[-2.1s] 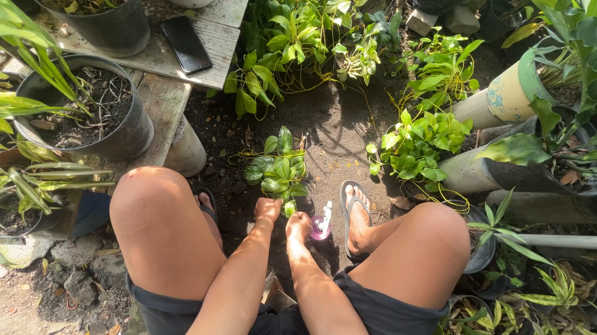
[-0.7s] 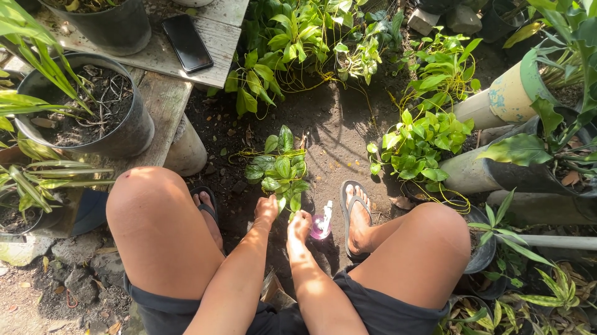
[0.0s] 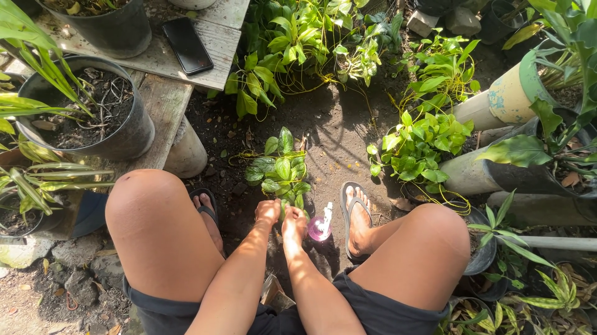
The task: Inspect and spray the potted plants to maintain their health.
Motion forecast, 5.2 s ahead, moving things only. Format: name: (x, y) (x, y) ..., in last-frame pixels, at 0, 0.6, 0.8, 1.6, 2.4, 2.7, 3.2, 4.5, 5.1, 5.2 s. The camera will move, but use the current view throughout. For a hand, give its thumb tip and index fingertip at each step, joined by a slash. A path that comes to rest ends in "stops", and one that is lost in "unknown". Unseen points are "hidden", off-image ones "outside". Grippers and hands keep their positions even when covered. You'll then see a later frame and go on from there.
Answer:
left hand: (279, 202)/(280, 205) (281, 202)/(282, 204) (284, 205)/(284, 205) (280, 203)/(282, 204) (283, 207)/(279, 205) (280, 204)/(279, 205) (286, 208)/(281, 207) (281, 210)/(278, 205) (265, 200)/(265, 200) (266, 197)/(263, 197)
right hand: (284, 204)/(288, 208) (288, 208)/(287, 209) (287, 209)/(287, 209) (286, 209)/(285, 214) (288, 212)/(284, 218) (286, 211)/(282, 215) (290, 213)/(285, 217) (289, 209)/(287, 216) (300, 214)/(298, 214) (300, 211)/(302, 209)

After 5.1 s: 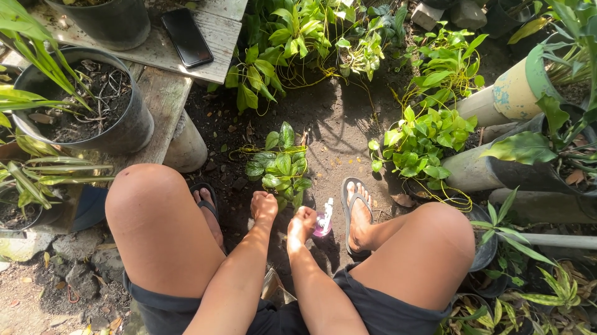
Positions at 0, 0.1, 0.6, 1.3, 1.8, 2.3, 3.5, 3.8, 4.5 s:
left hand: (268, 196)/(267, 196) (269, 194)/(265, 194) (273, 198)/(272, 204) (278, 199)/(280, 209) (292, 189)/(298, 176) (292, 186)/(288, 187) (279, 187)/(278, 188) (255, 184)/(257, 187) (268, 204)/(266, 206)
right hand: (303, 210)/(301, 211) (303, 208)/(305, 206) (292, 187)/(301, 186) (298, 188)/(296, 193) (299, 189)/(300, 189) (295, 192)/(289, 199) (290, 196)/(293, 192) (302, 205)/(302, 202) (282, 212)/(288, 202)

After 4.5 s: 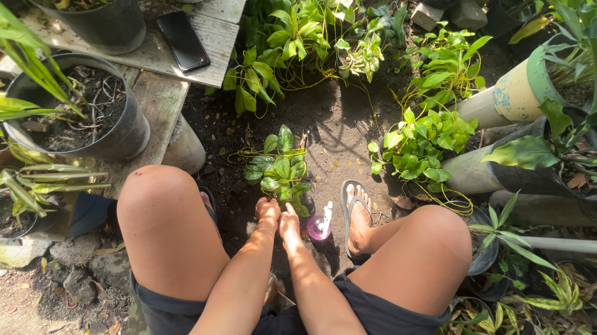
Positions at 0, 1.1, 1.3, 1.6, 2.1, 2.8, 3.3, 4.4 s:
left hand: (269, 205)/(267, 207) (258, 187)/(256, 184) (254, 179)/(253, 177) (269, 177)/(263, 177) (274, 184)/(267, 186) (290, 192)/(293, 179) (286, 194)/(287, 186) (284, 193)/(287, 189)
right hand: (283, 213)/(289, 203) (277, 214)/(274, 213) (299, 209)/(297, 208) (286, 195)/(298, 196) (303, 186)/(316, 187) (295, 200)/(297, 194) (293, 201)/(295, 193) (291, 196)/(294, 192)

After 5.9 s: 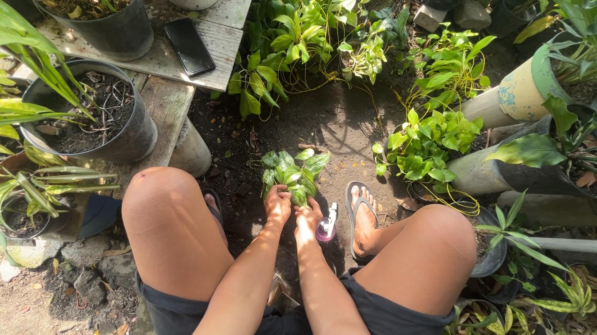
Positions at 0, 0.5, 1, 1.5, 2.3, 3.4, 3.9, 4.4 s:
left hand: (290, 195)/(287, 189) (276, 187)/(266, 182) (276, 188)/(270, 189) (275, 193)/(276, 189) (272, 192)/(272, 193) (279, 204)/(275, 202) (280, 204)/(280, 207) (284, 203)/(282, 207)
right hand: (301, 208)/(310, 198) (300, 193)/(300, 183) (282, 197)/(286, 195) (280, 204)/(281, 201) (284, 201)/(285, 199) (281, 211)/(284, 208) (283, 206)/(287, 205) (284, 203)/(290, 198)

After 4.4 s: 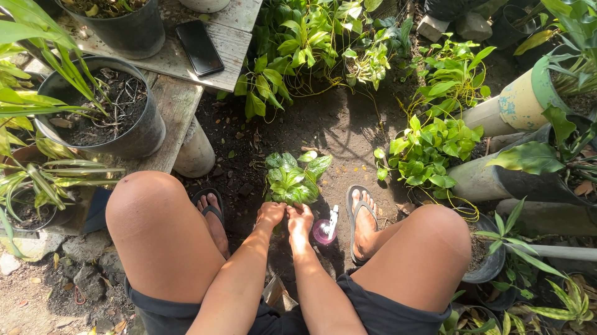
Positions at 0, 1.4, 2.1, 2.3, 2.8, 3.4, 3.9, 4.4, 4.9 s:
small leafy potted plant with yellow wire hanger: (295, 178) (295, 178) (295, 178) (295, 178) (295, 178) (286, 181) (290, 192) (282, 204) (289, 193)
left hand: (287, 205)/(285, 210) (260, 191)/(263, 187) (270, 153)/(270, 159) (273, 148)/(276, 159) (285, 132)/(294, 138) (260, 174)/(259, 181) (270, 208)/(262, 197) (268, 211)/(260, 208) (274, 153)/(272, 153)
right hand: (287, 206)/(293, 201) (311, 205)/(313, 200) (298, 164)/(303, 166) (300, 166)/(303, 170) (300, 154)/(299, 156) (295, 164)/(292, 158) (284, 157)/(283, 149) (284, 161)/(283, 159) (274, 164)/(276, 163)

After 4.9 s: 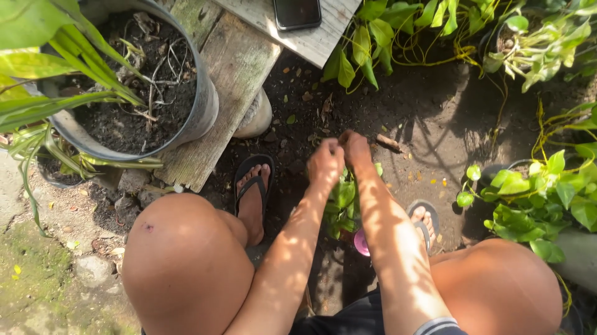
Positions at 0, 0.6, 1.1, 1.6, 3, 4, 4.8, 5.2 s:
small leafy potted plant with yellow wire hanger: (343, 202) (343, 202) (363, 222) (356, 306) (347, 234) (353, 245) (355, 251) (354, 241)
left hand: (342, 149)/(340, 143) (332, 156)/(329, 150) (341, 152)/(348, 134) (387, 218)/(403, 194) (339, 228)/(345, 214) (335, 223)/(336, 210) (335, 226)/(336, 224) (360, 252)/(356, 250)
right hand: (336, 147)/(338, 145) (333, 145)/(334, 147) (364, 146)/(368, 131) (401, 221)/(410, 202) (453, 255)/(459, 253) (451, 269)/(457, 269) (446, 256)/(455, 253) (419, 242)/(420, 234)

